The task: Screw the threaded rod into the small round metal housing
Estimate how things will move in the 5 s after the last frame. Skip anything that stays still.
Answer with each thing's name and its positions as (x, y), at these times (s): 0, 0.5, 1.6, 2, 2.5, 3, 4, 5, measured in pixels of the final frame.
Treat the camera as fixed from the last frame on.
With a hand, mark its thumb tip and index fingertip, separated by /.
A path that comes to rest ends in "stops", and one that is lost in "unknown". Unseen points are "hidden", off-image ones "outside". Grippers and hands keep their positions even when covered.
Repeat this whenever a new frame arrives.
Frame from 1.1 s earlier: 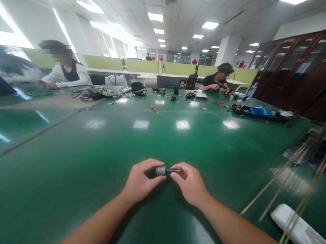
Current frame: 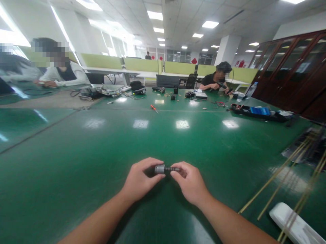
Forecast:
right hand: (174, 173)/(170, 171) (173, 173)/(171, 170) (174, 171)/(171, 168) (175, 171)/(172, 168) (175, 171)/(172, 168) (175, 170)/(173, 167) (176, 170)/(175, 167) (178, 168)/(177, 167)

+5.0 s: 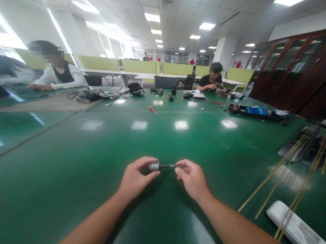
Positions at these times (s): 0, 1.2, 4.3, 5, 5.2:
right hand: (176, 169)/(175, 168) (175, 164)/(177, 175) (159, 218)/(152, 207) (158, 215)/(153, 203) (166, 182)/(166, 169)

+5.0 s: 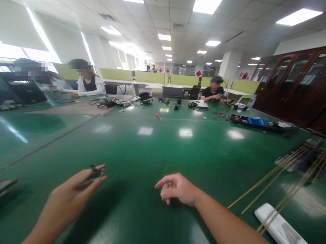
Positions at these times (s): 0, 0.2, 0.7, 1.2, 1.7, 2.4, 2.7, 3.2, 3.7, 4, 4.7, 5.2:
round metal housing with threaded rod: hidden (149, 156) (164, 164) (168, 169) (167, 168) stops
right hand: (160, 197)/(156, 190) (168, 176)/(168, 165) (172, 173)/(173, 161) (171, 174)/(171, 166) (171, 173)/(170, 167) stops

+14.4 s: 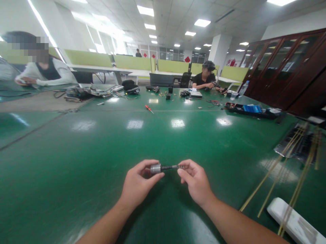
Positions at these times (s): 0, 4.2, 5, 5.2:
round metal housing with threaded rod: hidden (102, 191) (166, 169) (167, 172)
left hand: (162, 173)/(158, 164) (126, 191)/(123, 178) (165, 173)/(164, 166) (166, 176)/(166, 168)
right hand: (178, 170)/(178, 168) (166, 195)/(161, 192) (174, 176)/(174, 162) (173, 175)/(172, 166)

